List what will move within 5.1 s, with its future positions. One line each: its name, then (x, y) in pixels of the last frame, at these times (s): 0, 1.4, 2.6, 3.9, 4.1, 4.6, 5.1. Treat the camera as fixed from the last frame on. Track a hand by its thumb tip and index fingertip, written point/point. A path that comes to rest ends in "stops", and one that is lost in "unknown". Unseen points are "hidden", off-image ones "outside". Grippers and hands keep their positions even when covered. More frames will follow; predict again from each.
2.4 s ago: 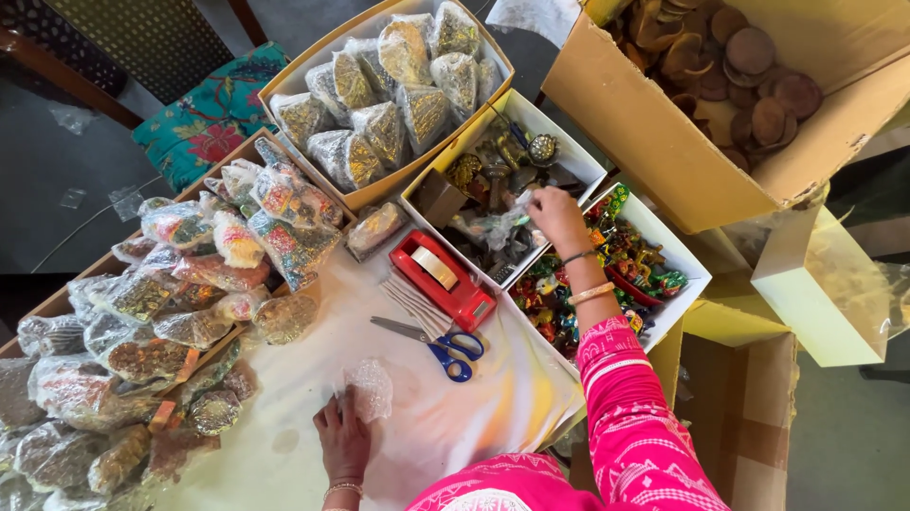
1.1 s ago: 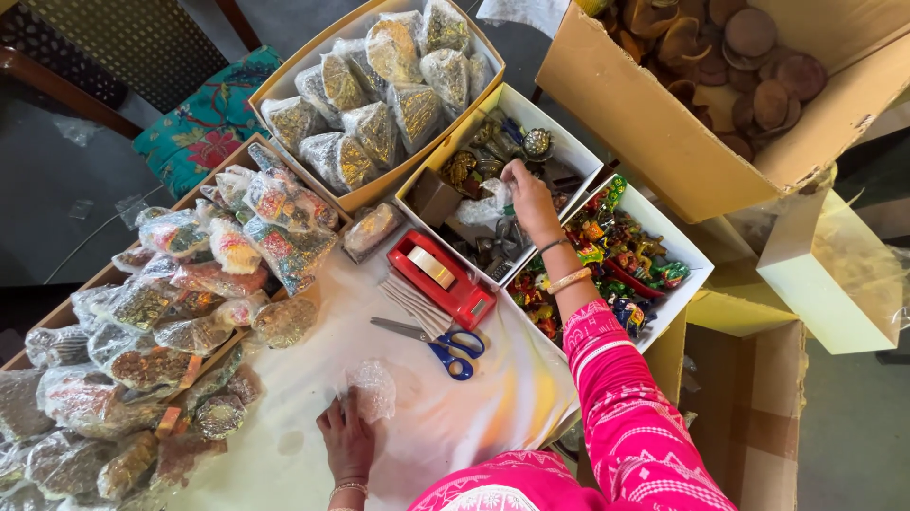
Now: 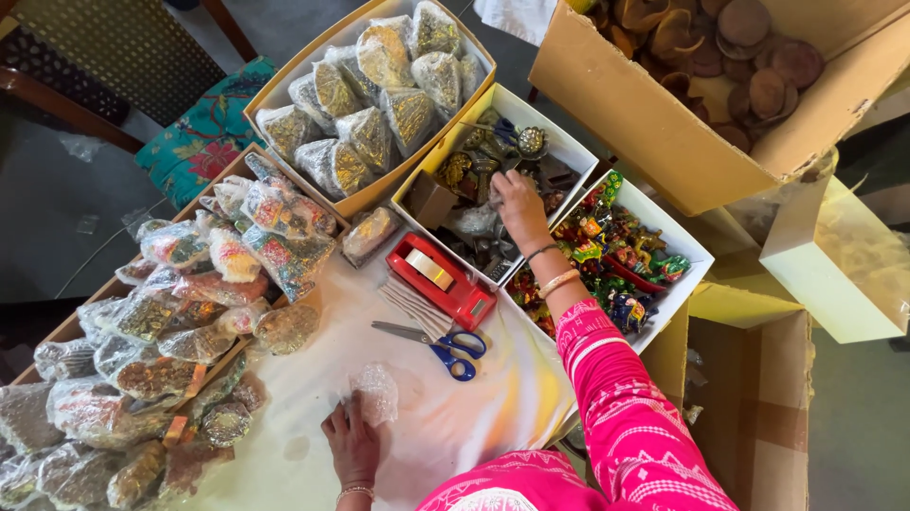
crumpled clear plastic scrap: (478, 220) (485, 225) (490, 228) (498, 232) (496, 230) (499, 226) (501, 224)
dark oval metal ornament: hidden hidden (478, 213) (482, 215) (482, 209) (503, 209) (522, 202)
right hand: (498, 197)/(497, 191) (481, 220)/(485, 216) (491, 216)/(497, 212) (519, 202)/(500, 202) (520, 201)/(502, 192) (495, 212)/(493, 228) (528, 193)/(518, 202)

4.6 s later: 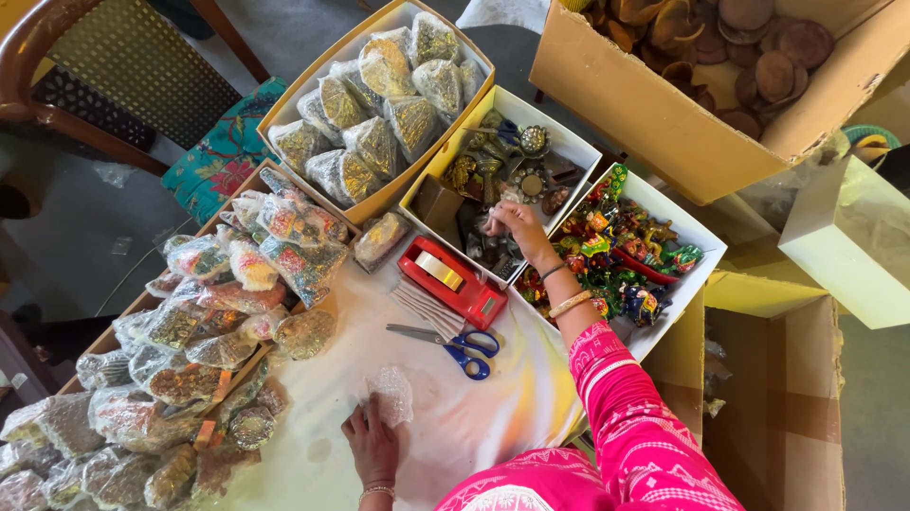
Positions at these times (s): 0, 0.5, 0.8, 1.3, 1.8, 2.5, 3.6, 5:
dark oval metal ornament: (503, 206) (521, 198) (537, 186) (557, 195) (557, 195) (533, 193) hidden (519, 203)
right hand: (496, 209)/(494, 225) (526, 189)/(517, 198) (532, 176)/(535, 174) (490, 245)/(496, 240) (473, 200)/(475, 191) (545, 186)/(541, 180) (476, 151)/(478, 153) (529, 148)/(542, 128)

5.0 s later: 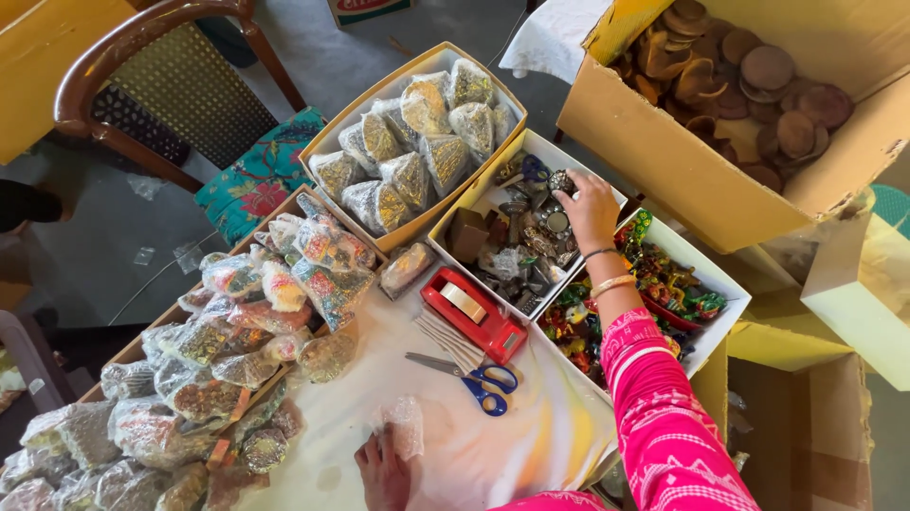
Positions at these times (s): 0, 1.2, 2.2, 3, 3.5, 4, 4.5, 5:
small ornate metal container: (560, 185) (447, 415) (431, 445) (401, 447) (405, 439) (395, 453) (404, 440) (408, 439)
round flower-patterned metal lid: (560, 182) (444, 418) (431, 450) (443, 427) stops
bundle of white cotton wicks: (449, 342) (449, 342) (449, 342) (449, 342) (438, 337) (385, 439) (430, 389) (437, 393)
left hand: (397, 451)/(388, 423) (393, 460)/(384, 439) (420, 452)/(418, 429) (406, 459)/(391, 430) (411, 454)/(395, 426) (409, 453)/(402, 432) (408, 454)/(394, 430) (415, 453)/(402, 426)
right hand: (556, 191)/(570, 173) (443, 426)/(450, 406) (435, 443)/(426, 433) (471, 400)/(459, 381) (459, 357)/(444, 346) (421, 454)/(406, 450) (460, 411)/(447, 402) (455, 431)/(441, 405)

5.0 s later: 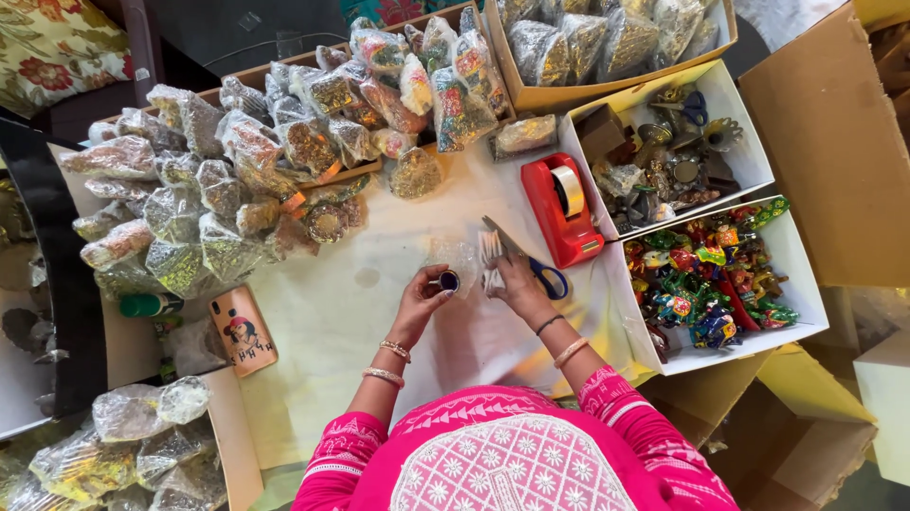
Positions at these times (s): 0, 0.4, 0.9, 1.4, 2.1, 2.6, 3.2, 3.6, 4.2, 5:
small ornate metal container: (448, 281) (452, 285) (467, 286) (465, 282) (440, 289) (447, 289) (452, 282) (450, 286) (456, 284) (471, 279)
round flower-patterned metal lid: (492, 285) (493, 290) (474, 282) (467, 277) (435, 285) (445, 287) (458, 282) (454, 283) (456, 282) (470, 277)
small bubble wrap sheet: (452, 260) (452, 260) (452, 260) (452, 260) (452, 260) (452, 260) (452, 260) (452, 260) (452, 260) (384, 241)
bundle of white cotton wicks: (492, 257) (486, 269) (473, 274) (469, 261) (503, 235) (521, 237) stops
left hand: (451, 294)/(448, 268) (456, 296)/(453, 270) (476, 297)/(474, 278) (459, 289)/(466, 271) (421, 282)/(453, 273) (432, 282)/(446, 273) (455, 294)/(451, 269) (459, 293)/(449, 277) (458, 297)/(451, 274) (422, 285)/(405, 254)
right hand: (489, 297)/(490, 269) (495, 286)/(493, 274) (482, 269)/(469, 267) (479, 263)/(469, 258) (514, 255)/(508, 239) (448, 297)/(438, 271) (468, 281)/(455, 265) (466, 277)/(450, 270) (464, 274)/(450, 273) (470, 281)/(466, 274)

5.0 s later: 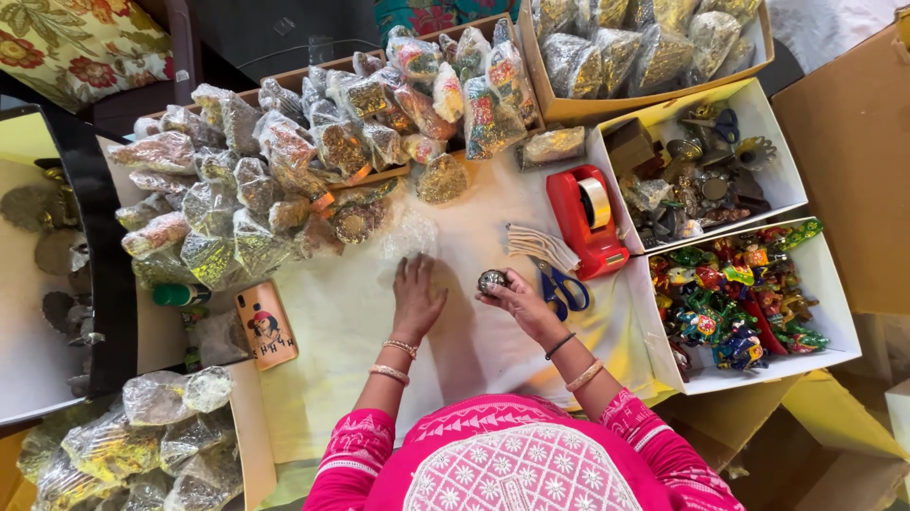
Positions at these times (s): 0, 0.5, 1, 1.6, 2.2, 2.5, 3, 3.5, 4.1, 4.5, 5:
small ornate metal container: (492, 284) (486, 262) (478, 265) (483, 267) (479, 268) (478, 268) (470, 262) (483, 241) (468, 267) stops
round flower-patterned metal lid: (492, 281) (482, 261) (474, 264) (480, 266) (476, 267) (475, 267) (468, 260) (480, 240) (465, 267) (468, 264) (471, 262)
small bubble wrap sheet: (409, 241) (465, 257) (469, 257) (470, 255) (466, 258) (462, 262) (462, 268) (462, 271) (458, 269) (473, 261) (471, 259)
left hand: (443, 287)/(428, 255) (474, 326)/(476, 295) (471, 324)/(477, 294) (472, 321)/(478, 297) (456, 305)/(455, 280) (459, 303)/(464, 292) (459, 307)/(462, 299) (456, 310)/(459, 301) (454, 300)/(454, 296) (472, 262)/(471, 262) (454, 260)/(455, 252)
right hand: (491, 286)/(487, 279) (480, 273)/(483, 258) (484, 280)/(472, 269) (480, 277)/(479, 260) (476, 277)/(480, 253) (474, 277)/(478, 256) (476, 271)/(470, 255) (478, 244)/(482, 227) (469, 266)/(464, 252) (476, 260)/(475, 253) (480, 261)/(477, 250)

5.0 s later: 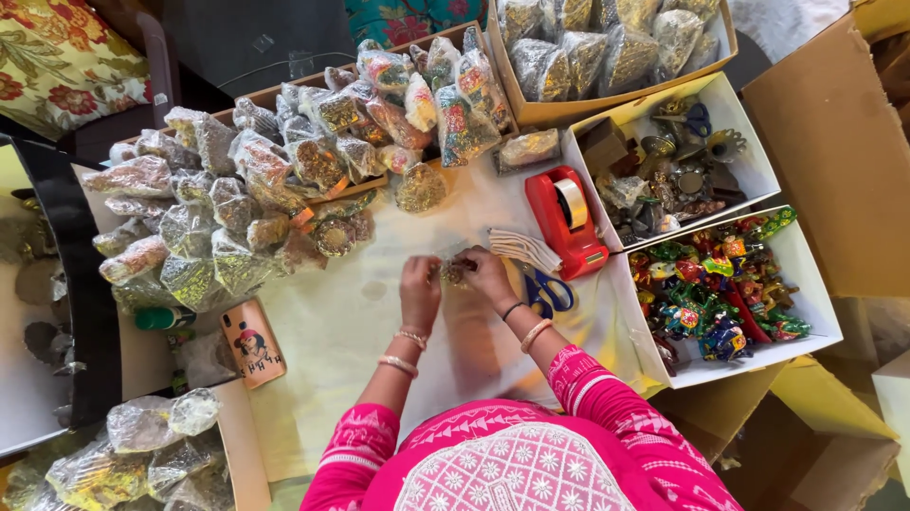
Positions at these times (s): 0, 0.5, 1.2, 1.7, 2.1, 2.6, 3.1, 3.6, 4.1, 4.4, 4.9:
left hand: (434, 269)/(435, 261) (446, 291)/(460, 272) (447, 284)/(455, 272) (446, 281)/(450, 275) (446, 283)/(451, 279) (447, 283)/(451, 280) (446, 285)/(451, 278) (449, 282)/(450, 279) (425, 282)/(415, 263) (431, 276)/(432, 256) (433, 265)/(431, 261)
right hand: (461, 268)/(457, 257) (469, 245)/(461, 233) (460, 271)/(458, 267) (468, 285)/(466, 277) (478, 280)/(471, 273) (459, 276)/(460, 271) (461, 296)/(458, 278) (454, 276)/(455, 261) (455, 273)/(452, 255) (450, 272)/(446, 257) (450, 267)/(440, 265)

